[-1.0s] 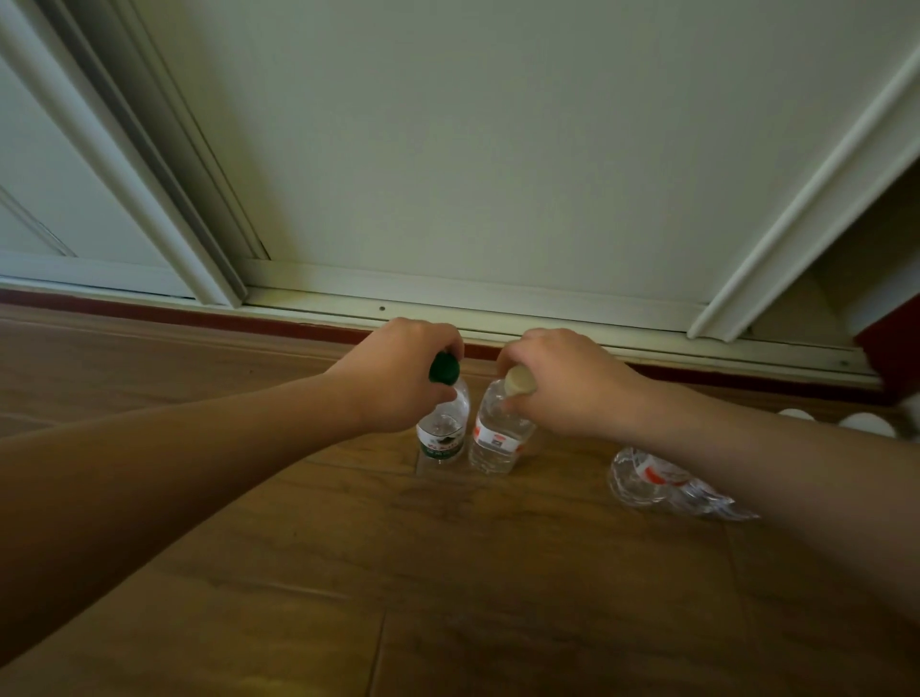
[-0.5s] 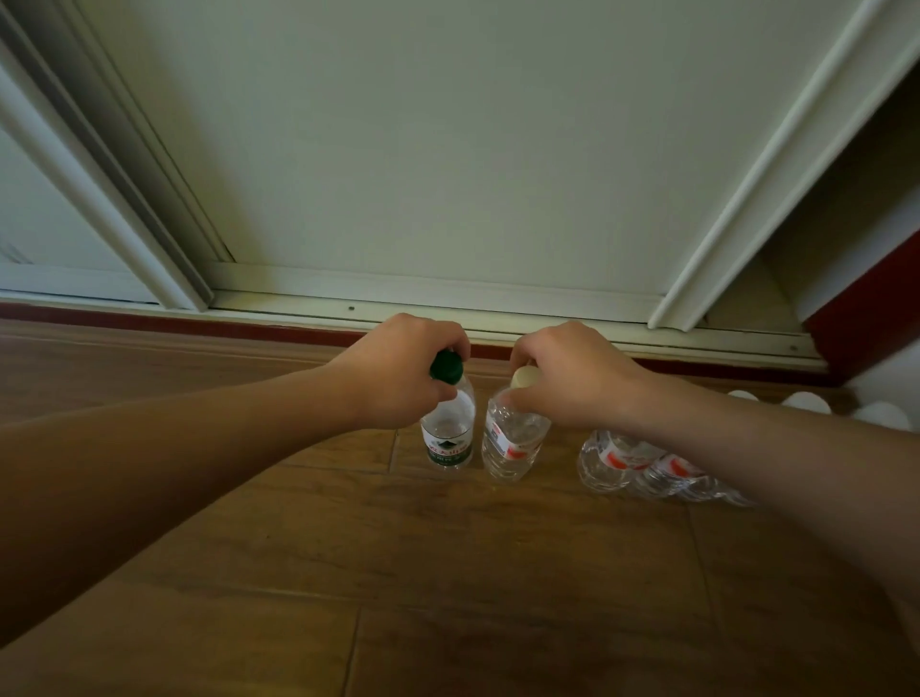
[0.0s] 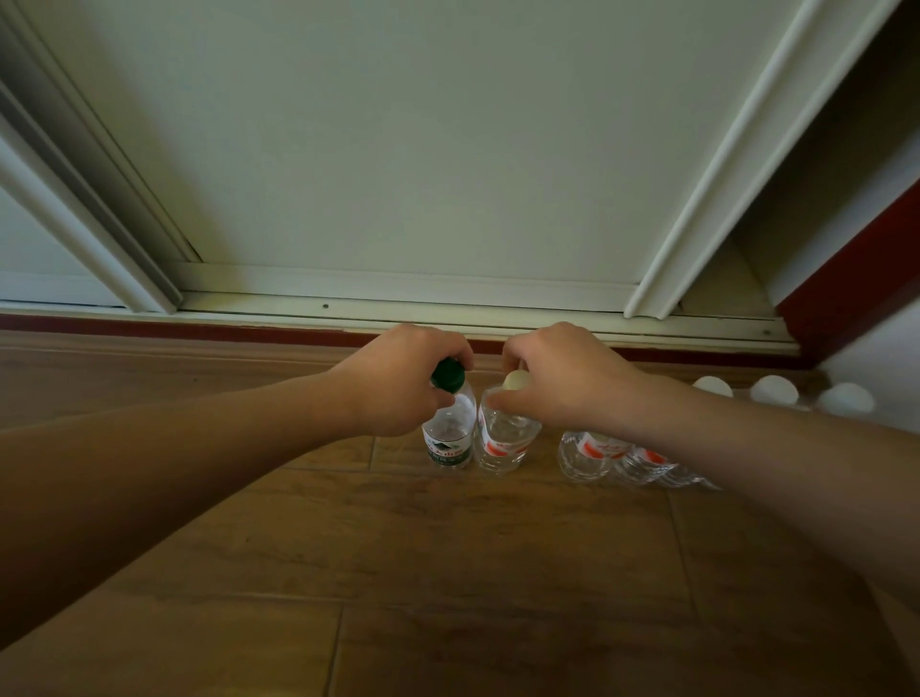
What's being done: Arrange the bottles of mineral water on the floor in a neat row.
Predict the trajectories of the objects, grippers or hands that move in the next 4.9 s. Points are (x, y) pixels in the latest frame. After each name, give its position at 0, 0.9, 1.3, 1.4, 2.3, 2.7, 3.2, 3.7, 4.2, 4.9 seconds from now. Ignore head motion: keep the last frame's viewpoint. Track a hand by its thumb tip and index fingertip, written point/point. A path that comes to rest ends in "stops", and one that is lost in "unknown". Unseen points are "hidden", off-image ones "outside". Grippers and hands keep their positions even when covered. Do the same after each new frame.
clear water bottle with green cap: (450, 424) (449, 421) (446, 420) (447, 420) (495, 424) stops
red-labelled water bottle with cream cap: (507, 428) (505, 428) (506, 426) (507, 426) (554, 433) stops
left hand: (453, 393)/(475, 363) (464, 392)/(475, 360) (462, 393)/(472, 356) (461, 393)/(472, 357) (501, 397)/(521, 361) (505, 398)/(525, 363) stops
right hand: (480, 391)/(509, 379) (512, 400)/(496, 376) (489, 384)/(511, 376) (493, 386)/(505, 371) (562, 400)/(537, 381) (563, 397)/(544, 385) (566, 395)/(542, 385) (569, 390)/(529, 369) (563, 394)/(536, 366) (564, 393)/(536, 362)

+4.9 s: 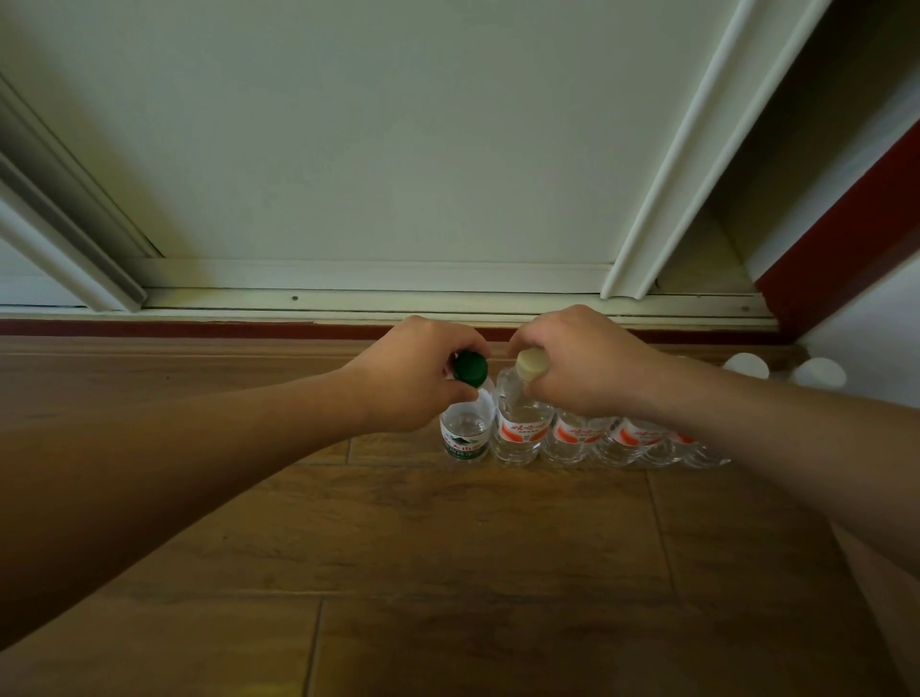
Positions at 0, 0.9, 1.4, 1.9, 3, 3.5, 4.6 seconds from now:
left hand: (478, 388)/(492, 349) (480, 389)/(492, 348) (478, 389)/(490, 347) (478, 387)/(492, 345) (481, 388)/(495, 341) (477, 390)/(494, 344) (492, 382)/(490, 320)
right hand: (531, 378)/(504, 348) (529, 378)/(504, 353) (529, 382)/(502, 351) (531, 380)/(504, 353) (531, 378)/(507, 351) (520, 381)/(502, 347) (519, 375)/(510, 329)

